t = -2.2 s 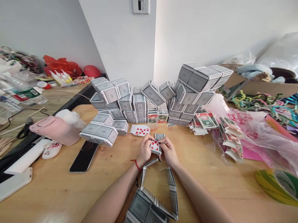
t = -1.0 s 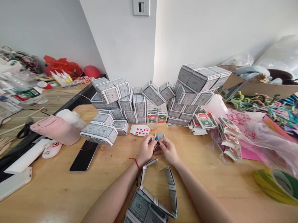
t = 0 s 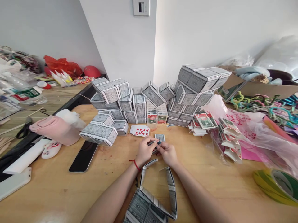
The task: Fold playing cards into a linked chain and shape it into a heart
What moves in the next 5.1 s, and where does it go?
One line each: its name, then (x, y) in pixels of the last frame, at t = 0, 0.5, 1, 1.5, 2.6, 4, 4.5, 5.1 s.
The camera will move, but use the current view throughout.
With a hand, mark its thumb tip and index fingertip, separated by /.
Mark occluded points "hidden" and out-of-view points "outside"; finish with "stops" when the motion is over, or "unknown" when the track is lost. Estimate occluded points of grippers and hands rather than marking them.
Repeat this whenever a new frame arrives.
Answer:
folded playing card link: (156, 148) (155, 150) (157, 142) (157, 143) (156, 143) (155, 138) (156, 140) (157, 140)
left hand: (157, 142)/(159, 141) (157, 141)/(157, 142) (154, 137)/(154, 145) (153, 138)/(150, 148) (152, 138)/(152, 147) (153, 139)/(152, 134) (155, 140)/(152, 138) (154, 139)/(153, 141)
right hand: (156, 146)/(157, 151) (156, 147)/(156, 152) (161, 140)/(161, 144) (158, 143)/(160, 151) (158, 143)/(159, 150) (158, 142)/(157, 138) (160, 141)/(158, 136) (163, 141)/(160, 135)

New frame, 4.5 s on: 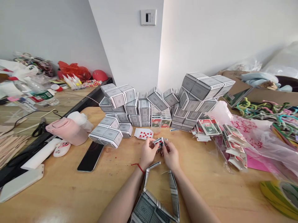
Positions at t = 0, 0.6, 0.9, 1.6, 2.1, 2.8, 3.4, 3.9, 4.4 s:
folded playing card link: (159, 144) (160, 145) (161, 145) (162, 142) (162, 144) (164, 144) (165, 147) (162, 146) (162, 146)
left hand: (159, 144)/(155, 142) (157, 143)/(156, 145) (158, 145)/(157, 146) (153, 143)/(154, 140) (160, 150)/(156, 149) (160, 152)/(160, 152) (160, 155)/(161, 156) stops
right hand: (163, 146)/(161, 140) (166, 146)/(163, 139) (166, 145)/(163, 140) (171, 143)/(170, 141) (166, 145)/(167, 146) (172, 144)/(171, 141) (173, 142)/(168, 139) (164, 147)/(164, 139) (166, 145)/(163, 138)

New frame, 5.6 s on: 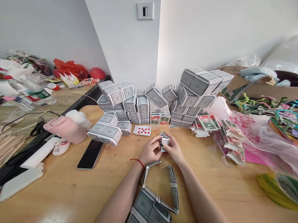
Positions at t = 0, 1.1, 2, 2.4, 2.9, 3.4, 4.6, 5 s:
left hand: (160, 152)/(160, 153) (158, 145)/(157, 147) (162, 150)/(159, 148) (164, 151)/(161, 150) (160, 147)/(161, 145) (157, 148)/(161, 137) (155, 145)/(162, 136) (161, 147)/(164, 137)
right hand: (163, 145)/(164, 134) (159, 147)/(166, 134) (166, 144)/(169, 132) (167, 144)/(167, 132) (165, 141)/(161, 135) (164, 142)/(160, 137) (162, 146)/(160, 139) (163, 144)/(163, 139)

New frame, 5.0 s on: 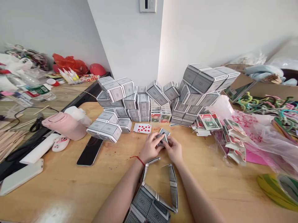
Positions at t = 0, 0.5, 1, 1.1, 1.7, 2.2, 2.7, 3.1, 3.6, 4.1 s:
left hand: (161, 145)/(164, 135) (161, 142)/(161, 135) (160, 142)/(160, 148) (161, 142)/(160, 149) (164, 145)/(161, 149) (163, 144)/(162, 149) (160, 140)/(158, 144) (159, 139)/(158, 145) (161, 141)/(160, 147) (162, 141)/(159, 149)
right hand: (163, 142)/(163, 137) (164, 138)/(163, 142) (169, 135)/(166, 141) (169, 135)/(166, 141) (167, 137)/(167, 140) (170, 136)/(167, 142) (164, 140)/(162, 144) (165, 139)/(163, 143) (166, 137)/(165, 145) (167, 137)/(166, 145)

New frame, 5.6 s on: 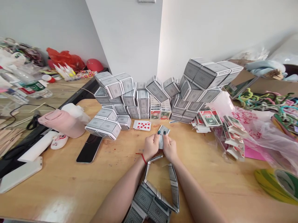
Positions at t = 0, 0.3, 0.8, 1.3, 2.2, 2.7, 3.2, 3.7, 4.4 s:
folded playing card link: (161, 141) (160, 141) (159, 141) (162, 133) (177, 139) (176, 140) (176, 139) (175, 139) (173, 138)
chain of linked folded cards: (174, 183) (174, 183) (174, 183) (174, 183) (164, 171) (164, 171) (166, 165) stops
flat panel of interlocked cards: (147, 204) (147, 204) (147, 204) (147, 204) (147, 204) (142, 187) (137, 172) stops
left hand: (158, 133)/(158, 143) (157, 134)/(158, 144) (157, 135)/(155, 146) (159, 140)/(159, 146) (142, 154)/(141, 155) unknown
right hand: (165, 134)/(164, 144) (166, 134)/(162, 145) (162, 136)/(163, 145) (166, 133)/(166, 130) (180, 131)/(177, 132) (178, 132)/(174, 132) (176, 132)/(174, 132) (176, 132)/(173, 133) (173, 131)/(171, 132)

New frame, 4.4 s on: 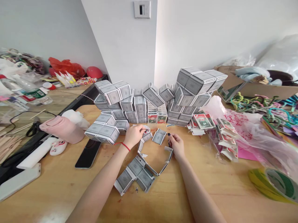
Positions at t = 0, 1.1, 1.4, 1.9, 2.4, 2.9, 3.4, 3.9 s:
chain of linked folded cards: (163, 168) (164, 163) (164, 161) (166, 160) (166, 159) (166, 160) (166, 161) (164, 162)
left hand: (144, 131)/(145, 131) (157, 133)/(158, 133) (156, 134)/(157, 134) (163, 138)/(162, 137) (163, 138)/(162, 138) (162, 139)/(160, 140) stops
right hand: (169, 135)/(168, 136) (170, 144)/(166, 145) (171, 144)/(166, 145) (173, 142)/(169, 140) (173, 141)/(170, 140) (174, 140)/(169, 141) (172, 141)/(167, 141) (171, 141)/(164, 139)

